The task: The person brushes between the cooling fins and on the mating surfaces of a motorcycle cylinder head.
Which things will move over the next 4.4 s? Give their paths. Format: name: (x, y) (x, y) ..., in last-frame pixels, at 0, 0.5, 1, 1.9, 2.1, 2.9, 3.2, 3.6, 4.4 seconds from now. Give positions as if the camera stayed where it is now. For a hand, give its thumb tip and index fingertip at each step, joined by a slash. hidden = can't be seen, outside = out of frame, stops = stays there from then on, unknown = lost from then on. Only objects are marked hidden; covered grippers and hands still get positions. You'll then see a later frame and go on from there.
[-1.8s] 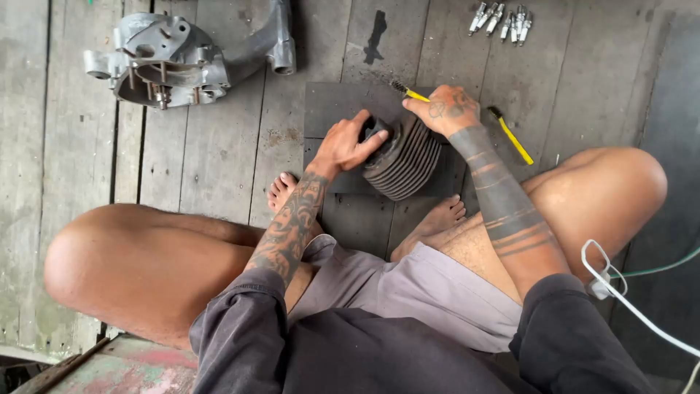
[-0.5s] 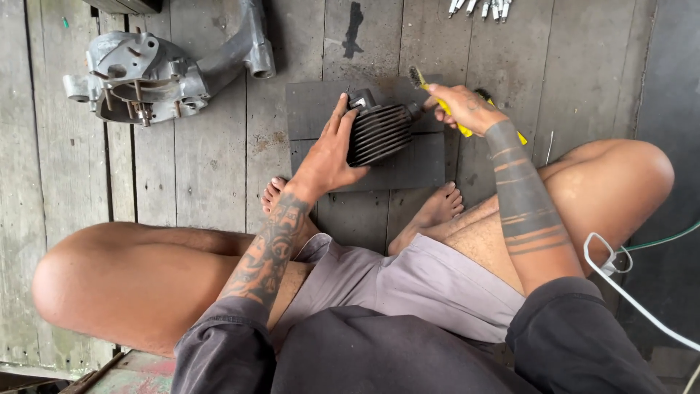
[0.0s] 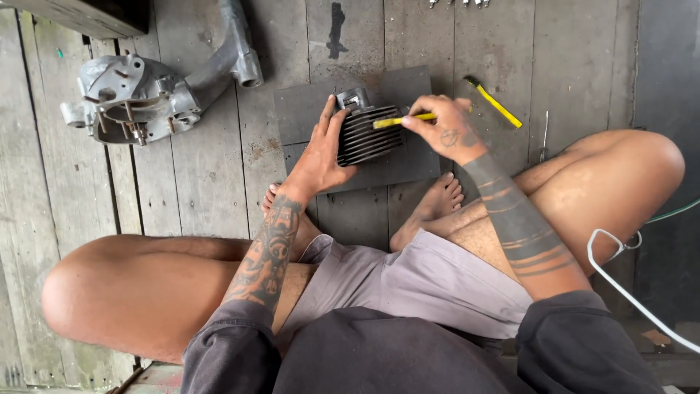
yellow-handled wire brush: (421, 116) (465, 98) (422, 111) (445, 103) (420, 117) (439, 105) (442, 110) (427, 119) (424, 117)
right hand: (405, 120)/(410, 120) (441, 102)/(452, 101) (403, 116)/(411, 116) (421, 108)/(429, 108) (399, 120)/(404, 119) (419, 106)/(425, 107) (427, 102)/(429, 105) (413, 109)/(405, 106) (408, 106)/(403, 104)

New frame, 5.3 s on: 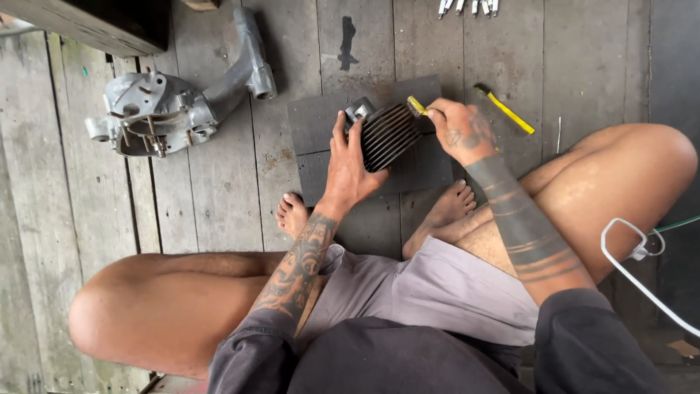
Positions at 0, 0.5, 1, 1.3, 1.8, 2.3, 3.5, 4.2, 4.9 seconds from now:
yellow-handled wire brush: (450, 125) (460, 123) (452, 116) (444, 128) (452, 136) (473, 120) (451, 117) (461, 100) (455, 123)
right hand: (434, 113)/(427, 115) (441, 115)/(439, 113) (434, 118)/(432, 118) (428, 123)/(425, 129) (434, 134)/(433, 132) (452, 124)/(454, 124) (431, 112)/(432, 113) (441, 90)/(449, 93) (430, 114)/(440, 120)

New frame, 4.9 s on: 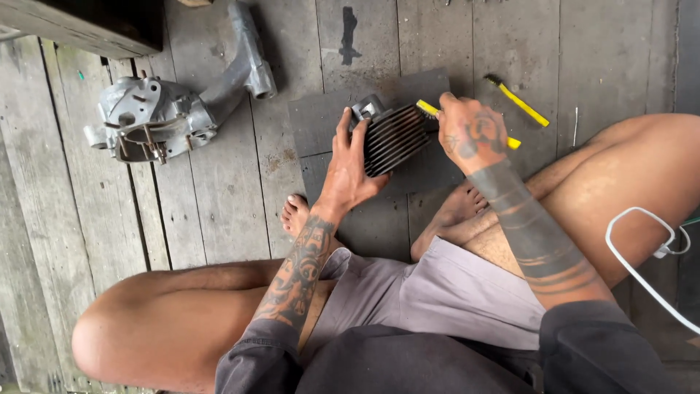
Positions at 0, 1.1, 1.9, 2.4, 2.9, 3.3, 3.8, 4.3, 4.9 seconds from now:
dark finned motorcycle cylinder: (393, 137) (395, 136) (388, 134) (376, 134) stops
yellow-handled wire brush: (468, 125) (469, 128) (476, 138) (444, 107) (461, 101) (434, 98) (450, 90) (444, 88) (434, 96)
left hand: (389, 174)/(368, 119) (390, 171)/(371, 118) (387, 170)/(361, 117) (375, 157)/(335, 112) (376, 155)/(337, 111) (377, 157)/(342, 112) stops
right hand: (441, 116)/(452, 121) (443, 116)/(453, 122) (459, 130)/(464, 129) (419, 103)/(426, 105) (438, 101)/(442, 101) (409, 100)/(413, 99) (420, 98)/(427, 94) (415, 94)/(419, 93) (404, 102)/(409, 97)

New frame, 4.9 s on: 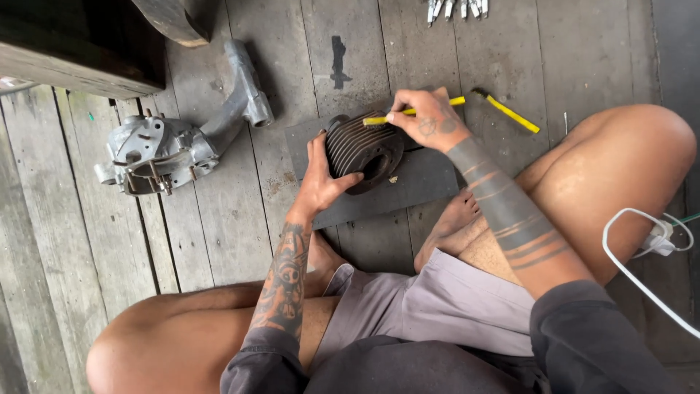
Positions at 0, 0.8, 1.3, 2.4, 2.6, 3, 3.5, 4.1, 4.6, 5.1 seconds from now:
yellow-handled wire brush: (413, 112) (426, 110) (436, 107) (432, 110) (430, 111) (416, 112) (407, 116) (436, 108) (425, 114) (463, 109)
left hand: (363, 176)/(332, 136) (359, 174)/(327, 135) (360, 177)/(329, 135) (360, 173)/(326, 131) (359, 172)/(324, 130) (356, 177)/(325, 132) (358, 176)/(325, 129) (362, 171)/(329, 123) stops
right hand: (386, 119)/(390, 115) (401, 116)/(410, 113) (409, 114)/(418, 111) (405, 116)/(409, 113) (404, 115)/(411, 114) (385, 119)/(396, 119) (381, 123)/(388, 121) (405, 112)/(414, 110) (396, 118)/(400, 117) (435, 110)/(436, 110)

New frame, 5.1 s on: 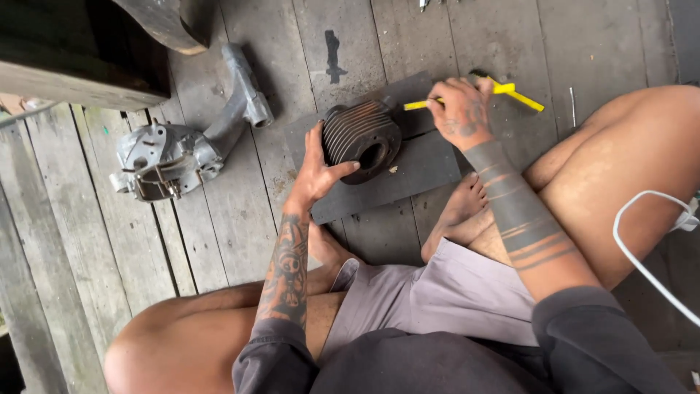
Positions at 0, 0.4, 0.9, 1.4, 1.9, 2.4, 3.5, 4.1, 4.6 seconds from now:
yellow-handled wire brush: (459, 97) (454, 104) (425, 115) (425, 120) (422, 122) (427, 125) (439, 144) (448, 107) (414, 128)
left hand: (358, 162)/(324, 122) (358, 166)/(327, 124) (362, 170)/(332, 126) (359, 167)/(328, 124) (362, 169)/(330, 126) (358, 164)/(326, 126) (356, 169)/(327, 124) (342, 184)/(319, 133) (343, 182)/(324, 133)
right hand: (431, 100)/(432, 101) (430, 99)/(431, 98) (400, 106)/(406, 111) (402, 108)/(409, 117) (398, 109)/(403, 115) (401, 115)/(407, 120) (414, 137)/(419, 138) (440, 107)/(437, 93) (402, 128)/(387, 119)

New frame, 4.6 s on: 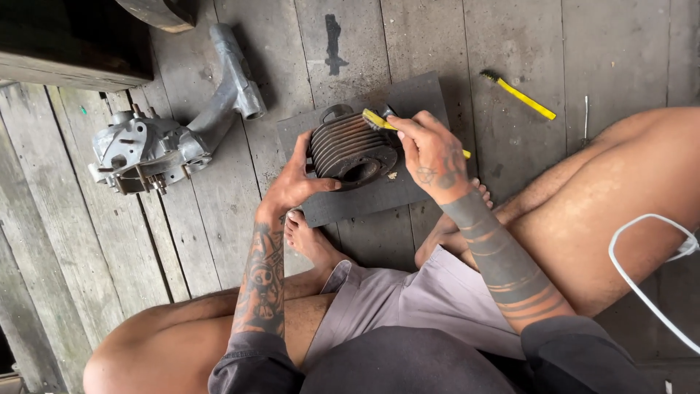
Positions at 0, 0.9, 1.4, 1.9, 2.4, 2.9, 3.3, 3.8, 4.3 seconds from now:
dark finned motorcycle cylinder: (353, 148) (351, 148) (343, 157) (346, 167) (347, 166) (346, 153) (349, 153) (342, 152) (342, 150)
yellow-handled wire brush: (417, 135) (439, 119) (399, 126) (405, 145) (426, 138) (450, 174) (425, 199) (406, 171) (408, 146)
left hand: (339, 187)/(320, 133) (341, 181)/(316, 131) (332, 182)/(303, 139) (329, 148)/(309, 145) (340, 160)/(305, 114) (326, 150)/(305, 119) (322, 140)/(304, 132) (311, 142)/(304, 131) (312, 140)/(304, 131)
right hand: (403, 135)/(388, 124) (423, 110)/(418, 99) (370, 123)/(372, 114) (379, 131)/(394, 143) (411, 134)/(418, 118) (451, 177)/(448, 155) (424, 207)/(416, 176) (420, 196)/(406, 160) (412, 165)/(400, 132)

